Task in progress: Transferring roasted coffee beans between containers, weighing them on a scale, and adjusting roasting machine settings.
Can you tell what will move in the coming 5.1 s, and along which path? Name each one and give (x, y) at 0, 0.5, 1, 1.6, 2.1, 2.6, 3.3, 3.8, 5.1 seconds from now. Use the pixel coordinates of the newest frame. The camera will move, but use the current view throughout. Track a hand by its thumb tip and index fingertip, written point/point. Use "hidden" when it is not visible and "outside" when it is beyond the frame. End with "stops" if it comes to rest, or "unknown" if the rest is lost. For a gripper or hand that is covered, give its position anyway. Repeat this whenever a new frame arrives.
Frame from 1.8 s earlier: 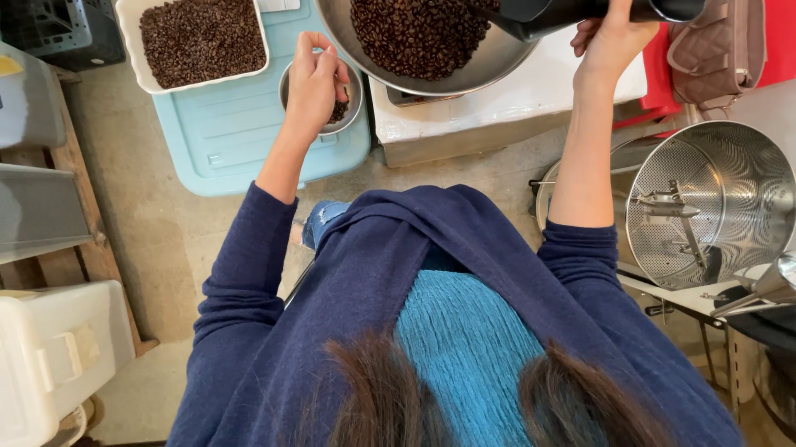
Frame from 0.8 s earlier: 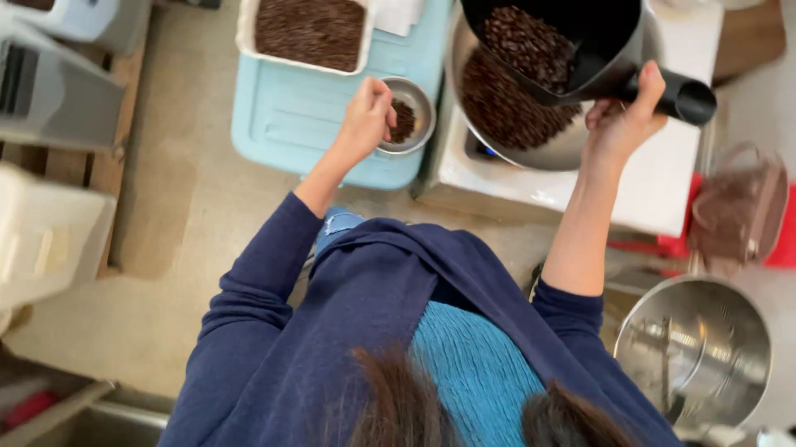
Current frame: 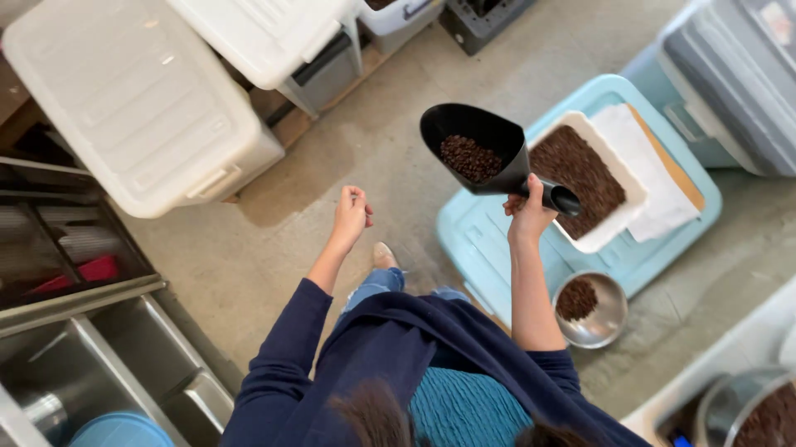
black plastic scoop: (488, 154) outside outside outside outside outside outside outside hidden
white ribbed bin lid: (267, 27) (267, 27) (258, 25) outside outside outside outside stops
clear plastic bin lid: hidden hidden hidden hidden (252, 1) (252, 1) (252, 1) (259, 9) outside
left hand: (360, 195)/(363, 195) (296, 85)/(285, 92) (251, 65)/(244, 90) (257, 2)/(229, 7) outside outside outside (320, 91)/(314, 67) outside
right hand: (532, 172)/(524, 188) outside outside outside outside outside outside outside (321, 1)/outside

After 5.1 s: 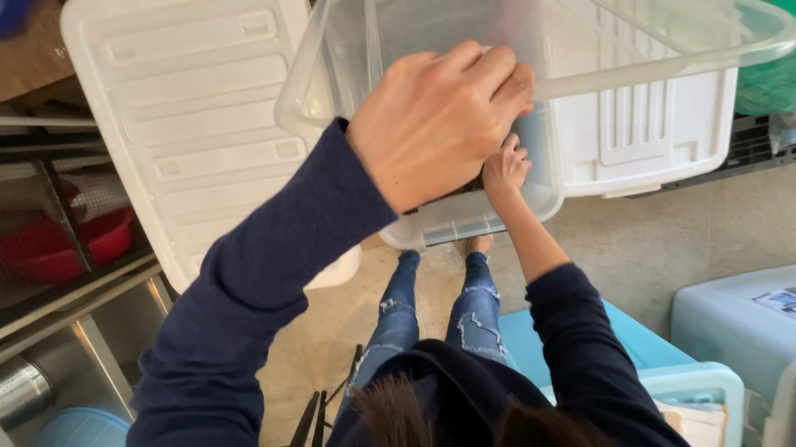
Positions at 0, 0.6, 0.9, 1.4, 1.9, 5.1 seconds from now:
black plastic scoop: hidden (478, 167) (482, 153) (506, 211) (568, 400) hidden
clear plastic bin lid: (522, 43) (518, 45) (515, 45) (499, 70) (435, 90) hidden
left hand: (519, 91)/(502, 96) (517, 85)/(494, 79) (516, 90)/(487, 94) (496, 192)/(491, 174) (447, 221)/(449, 207) outside
right hand: (502, 149)/(506, 141) (475, 169)/(483, 162) (503, 178)/(508, 164) (534, 272)/(531, 251) outside/(545, 438) unknown

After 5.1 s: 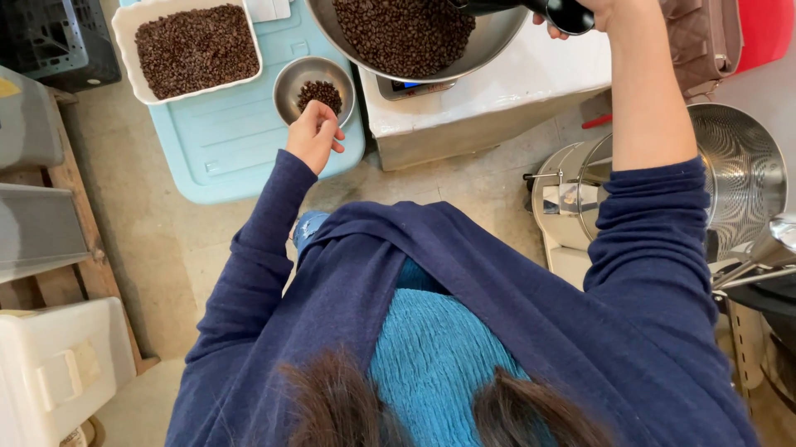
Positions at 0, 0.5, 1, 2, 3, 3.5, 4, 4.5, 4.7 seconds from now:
black plastic scoop: hidden (499, 4) outside outside (6, 209) outside outside outside outside
left hand: (330, 123)/(336, 123) (333, 122)/(338, 125) (329, 126)/(334, 128) (273, 148)/(274, 150) (17, 278)/outside outside outside outside outside

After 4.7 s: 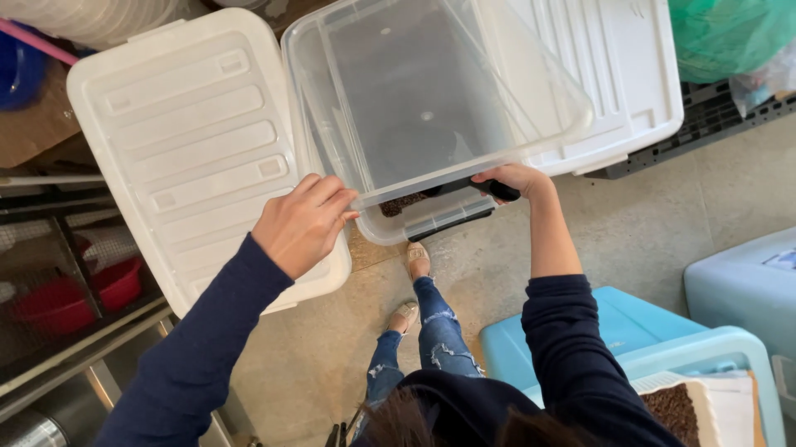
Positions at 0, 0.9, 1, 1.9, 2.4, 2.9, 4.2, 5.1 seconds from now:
black plastic scoop: (466, 184) outside outside outside outside outside outside outside
clear plastic bin lid: (429, 97) (450, 150) (450, 150) hidden hidden hidden hidden hidden
left hand: (353, 213)/(349, 202) (433, 282)/(428, 276) (464, 345)/(461, 338) outside outside outside stops
right hand: (472, 181)/(477, 187) outside outside outside outside outside outside outside

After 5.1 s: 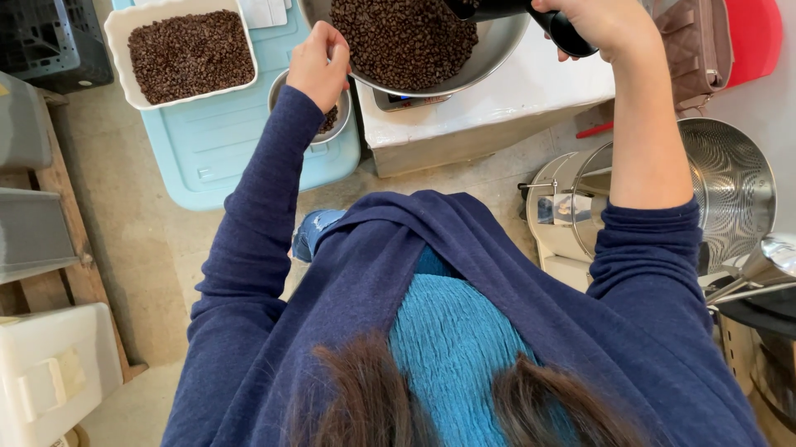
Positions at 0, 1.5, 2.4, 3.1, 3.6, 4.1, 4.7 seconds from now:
black plastic scoop: (500, 9) hidden hidden hidden outside (122, 143) (27, 204)
left hand: (334, 49)/(339, 54) (334, 44)/(329, 54) (328, 36)/(324, 50) (307, 49)/(310, 52) (256, 104)/(258, 104) (168, 213)/(174, 214) outside

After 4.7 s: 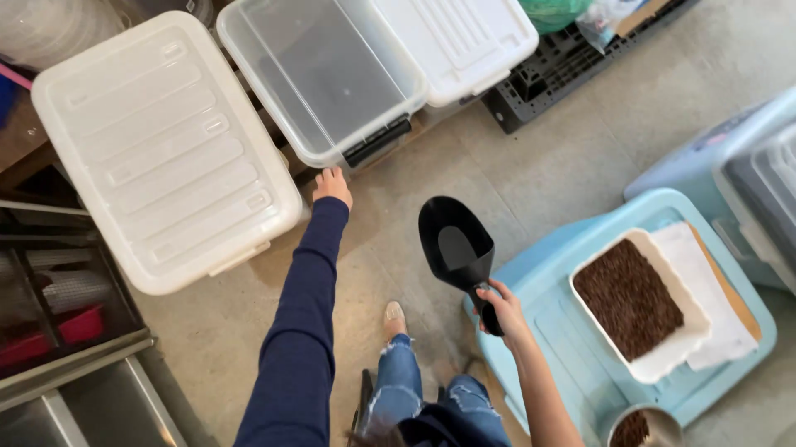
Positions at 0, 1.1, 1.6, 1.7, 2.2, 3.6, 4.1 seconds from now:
black plastic scoop: (458, 248) (368, 75) (368, 107) (380, 96) (391, 81) outside outside
clear plastic bin lid: (323, 68) outside outside outside outside outside outside
left hand: (344, 189)/(339, 175) (279, 41)/(274, 35) (264, 28)/(262, 21) (264, 27)/(261, 19) (283, 58)/(278, 53) outside outside
right hand: (479, 291)/(484, 281) (392, 103)/(389, 74) (368, 105)/(380, 105) (378, 88)/(387, 88) (435, 85)/(431, 81) outside outside

